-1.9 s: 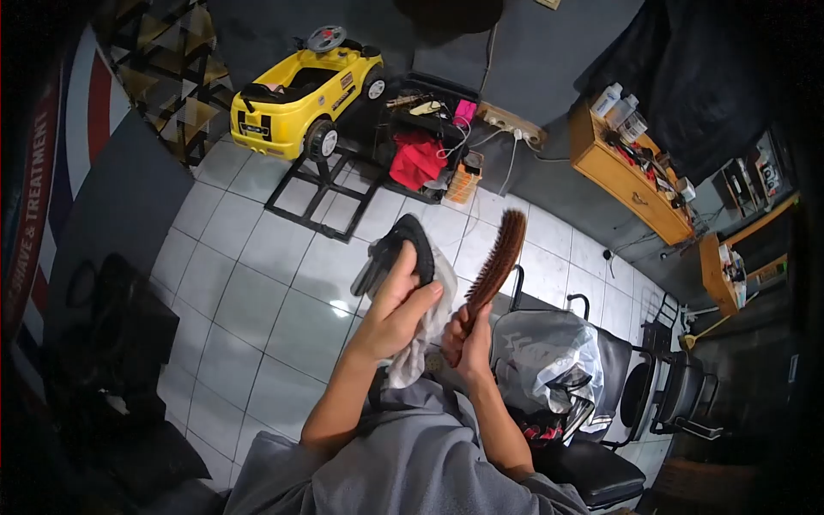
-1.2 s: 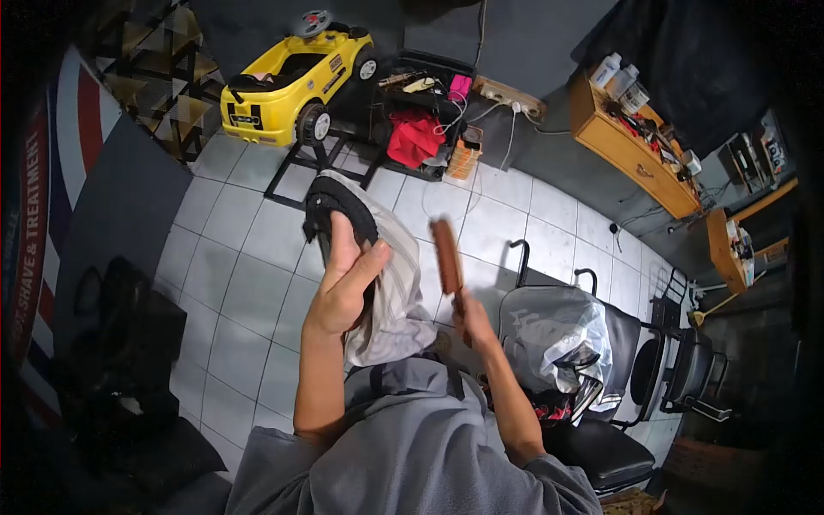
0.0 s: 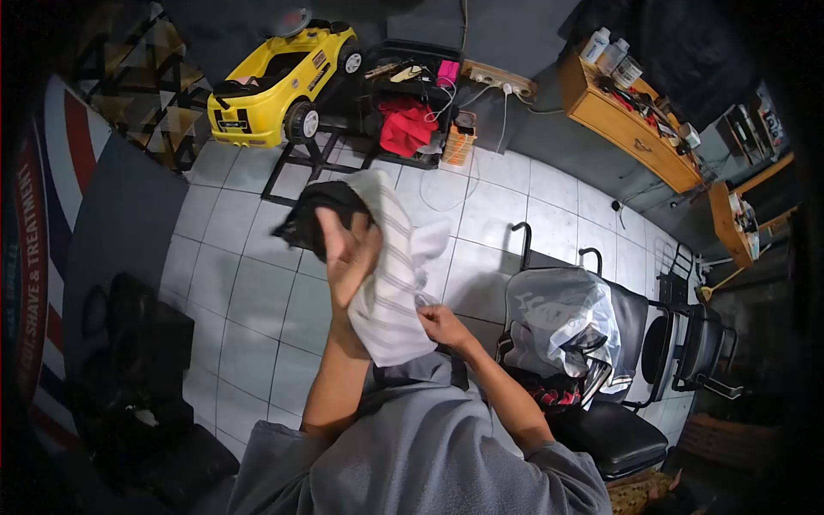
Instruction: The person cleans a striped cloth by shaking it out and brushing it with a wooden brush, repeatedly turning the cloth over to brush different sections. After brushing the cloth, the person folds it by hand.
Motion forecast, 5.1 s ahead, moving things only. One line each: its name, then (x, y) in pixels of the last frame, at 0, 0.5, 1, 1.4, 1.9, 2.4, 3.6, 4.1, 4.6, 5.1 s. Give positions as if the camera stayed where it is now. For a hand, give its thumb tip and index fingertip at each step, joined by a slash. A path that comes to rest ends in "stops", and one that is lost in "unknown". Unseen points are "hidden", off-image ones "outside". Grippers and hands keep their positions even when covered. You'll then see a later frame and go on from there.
striped cloth with black collar: (393, 264) (396, 231) (402, 233) (412, 228) (414, 226) (406, 212) (358, 220) (401, 288) (428, 305) (465, 294)
wooden brush: (445, 255) (446, 251) (452, 239) (458, 228) (455, 245) (450, 267) (436, 328) (452, 240) (499, 211) (545, 200)
left hand: (370, 229)/(342, 187) (405, 232)/(356, 177) (397, 226)/(344, 149) (424, 226)/(390, 159) (426, 234)/(362, 133) (459, 189)/(412, 126) (412, 182)/(329, 143) (378, 239)/(360, 223) (407, 264)/(392, 242) (444, 275)/(435, 268)
right hand: (413, 318)/(415, 324) (469, 279)/(459, 302) (433, 328)/(443, 330) (477, 264)/(465, 286) (433, 328)/(444, 327) (454, 277)/(439, 303) (442, 331)/(454, 338) (438, 288)/(444, 279) (463, 283)/(469, 287) (526, 260)/(528, 259)

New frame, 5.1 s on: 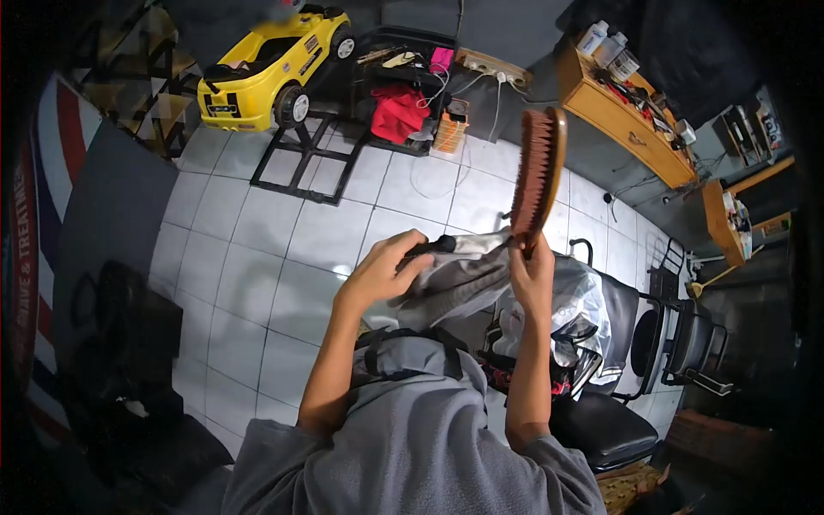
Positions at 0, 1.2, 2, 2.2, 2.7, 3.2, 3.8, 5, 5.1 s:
striped cloth with black collar: (453, 277) (477, 252) (440, 230) (456, 229) (436, 239) (424, 248) (413, 248) (390, 262) (393, 261)
wooden brush: (537, 183) (512, 212) (515, 213) (516, 213) hidden hidden (474, 203) (429, 311) (440, 309)
left hand: (432, 256)/(423, 249) (502, 241)/(506, 207) (484, 278)/(470, 189) (502, 279)/(483, 189) (462, 267)/(435, 170) (444, 227)/(425, 163) (426, 228)/(396, 163) (371, 201)/(322, 144) (364, 207)/(331, 153)
right hand: (516, 244)/(519, 243) (514, 249)/(492, 272) (490, 267)/(469, 289) (505, 263)/(467, 275) (452, 291)/(452, 306) (427, 282)/(421, 284) (482, 251)/(457, 281) (434, 315)/(444, 325) (445, 312)/(454, 324)

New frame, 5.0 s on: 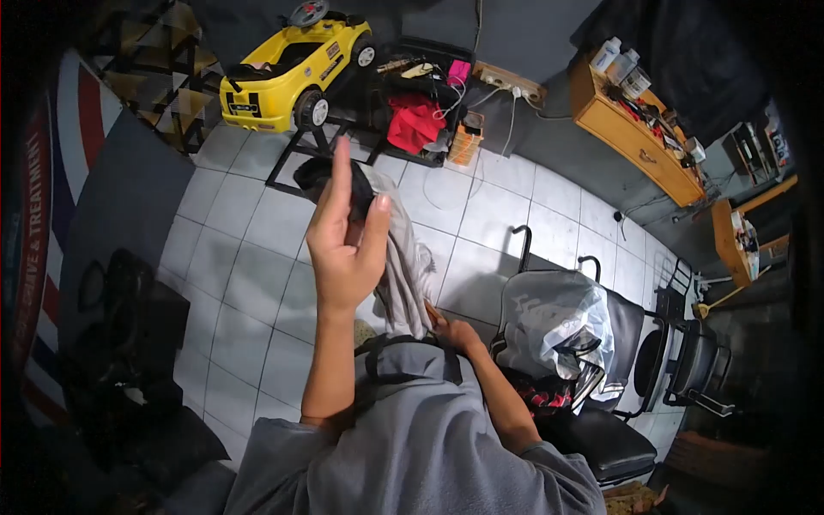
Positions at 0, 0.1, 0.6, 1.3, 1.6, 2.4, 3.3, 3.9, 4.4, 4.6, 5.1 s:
striped cloth with black collar: (399, 251) (401, 252) (421, 215) (401, 193) (382, 200) (356, 280) (328, 206) (379, 255) (370, 220) (390, 269) (375, 224)
wooden brush: (435, 317) (446, 315) (430, 250) (459, 184) (424, 297) (387, 196) (527, 69) (457, 272) (480, 233) (458, 318) (644, 241)
left hand: (384, 194)/(343, 139) (378, 200)/(350, 149) (409, 209)/(398, 156) (412, 216)/(412, 160) (368, 214)/(344, 156) (356, 264)/(338, 248) (212, 163)/(210, 132) (291, 276)/(298, 267) (301, 269)/(311, 253) (316, 345)/(317, 345) (272, 193)/(244, 170)
right hand: (440, 321)/(449, 331) (450, 318)/(459, 331) (436, 277)/(429, 292) (461, 252)/(446, 271) (432, 305)/(439, 314) (382, 273)/(394, 277) (531, 151)/(531, 119) (490, 297)/(488, 294) (504, 278)/(505, 261) (494, 334)/(492, 331) (584, 226)/(594, 198)

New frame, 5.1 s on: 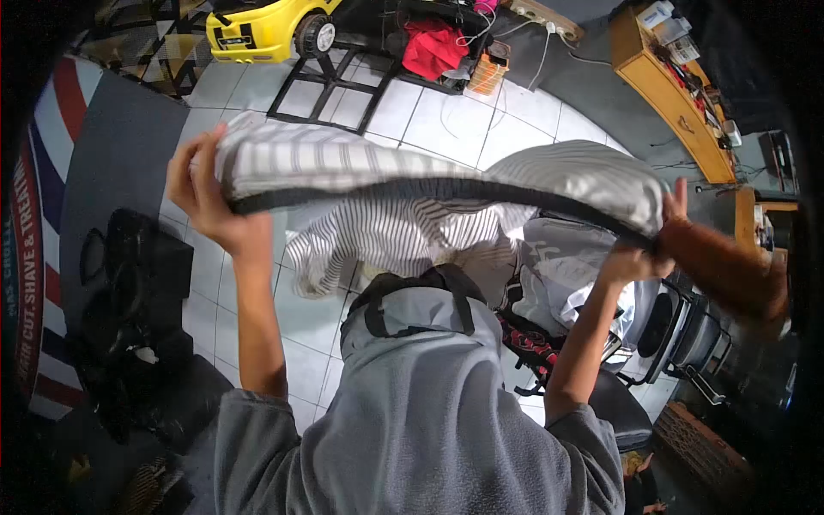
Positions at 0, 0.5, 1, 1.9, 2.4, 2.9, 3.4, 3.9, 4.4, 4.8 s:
striped cloth with black collar: (418, 200) (412, 225) (418, 251) (409, 265) (403, 244) (401, 211) (412, 217) (422, 227) (427, 233) (421, 250)
wooden brush: (715, 264) (483, 272) (472, 289) (459, 299) (475, 224) (513, 180) (511, 217) (529, 212) (534, 195) (514, 230)
left hand: (265, 153)/(220, 129) (325, 283)/(334, 272) (354, 315)/(356, 312) (365, 329)/(363, 333) (343, 261)/(340, 260) (301, 201)/(306, 196) (325, 212)/(330, 207) (350, 217)/(354, 213) (343, 218)/(342, 213) (326, 281)/(333, 269)
right hand: (660, 225)/(671, 191) (514, 308)/(502, 295) (486, 311)/(484, 321) (470, 320)/(473, 320) (477, 249)/(484, 252) (497, 215)/(497, 223) (493, 246)/(492, 247) (503, 249)/(502, 246) (532, 235)/(532, 228) (528, 267)/(529, 264)

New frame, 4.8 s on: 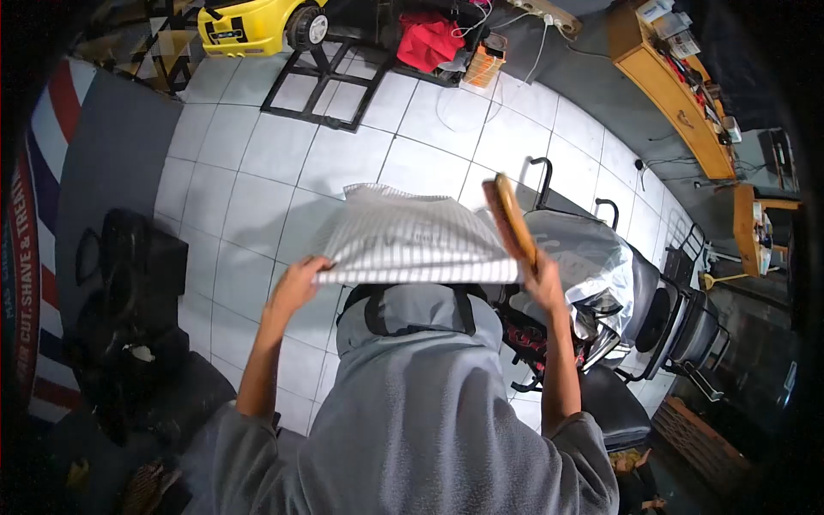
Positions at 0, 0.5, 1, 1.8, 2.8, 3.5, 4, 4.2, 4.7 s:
striped cloth with black collar: (415, 245) (401, 248) (408, 239) (426, 200) (434, 198) (435, 202) (403, 203) (413, 212) (433, 206)
wooden brush: (511, 224) (487, 277) (547, 231) (653, 183) (673, 155) (694, 162) (598, 179) (622, 157) (662, 146)
left hand: (318, 277)/(325, 264) (312, 314)/(315, 295) (294, 271)/(294, 258) (244, 203)/(241, 188) (242, 198)/(246, 187) (241, 192)/(244, 177) (211, 194)/(200, 188) (219, 215)/(208, 204) (237, 212)/(232, 208)
right hand: (525, 262)/(527, 258) (499, 315)/(500, 302) (532, 269)/(536, 260) (618, 232)/(622, 204) (651, 197)/(653, 175) (665, 207)/(668, 189) (611, 229)/(614, 216) (630, 207)/(634, 188) (652, 191)/(656, 177)

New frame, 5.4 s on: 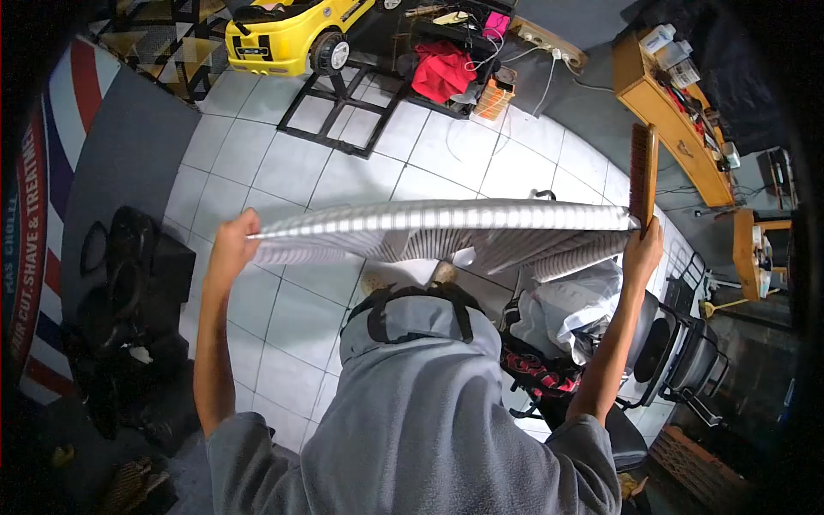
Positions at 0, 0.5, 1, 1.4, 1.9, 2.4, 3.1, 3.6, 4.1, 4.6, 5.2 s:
striped cloth with black collar: (444, 234) (442, 245) (425, 216) (404, 257) (418, 258) (436, 228) (436, 222) (453, 175) (461, 188) (482, 181) (480, 194)
wooden brush: (642, 180) (627, 182) (639, 169) (542, 275) (589, 227) (494, 200) (446, 199) (534, 132) (474, 265) (449, 157) (524, 167)
left hand: (261, 235)/(249, 233) (270, 251)/(261, 257) (234, 201)/(242, 191) (244, 294)/(245, 285) (270, 237)/(264, 235) (407, 236)/(418, 236) (426, 188)/(435, 175) (457, 164)/(448, 171) (388, 115)/(404, 117) (458, 120)/(471, 102) (443, 128)/(461, 114)
right hand: (643, 231)/(650, 217) (630, 228)/(635, 219) (633, 216)/(637, 204) (558, 314)/(559, 307) (572, 252)/(569, 252) (470, 234)/(458, 246) (450, 251)/(447, 244) (531, 217)/(502, 215) (475, 282)/(481, 284) (467, 214)/(457, 229) (527, 219)/(506, 241)

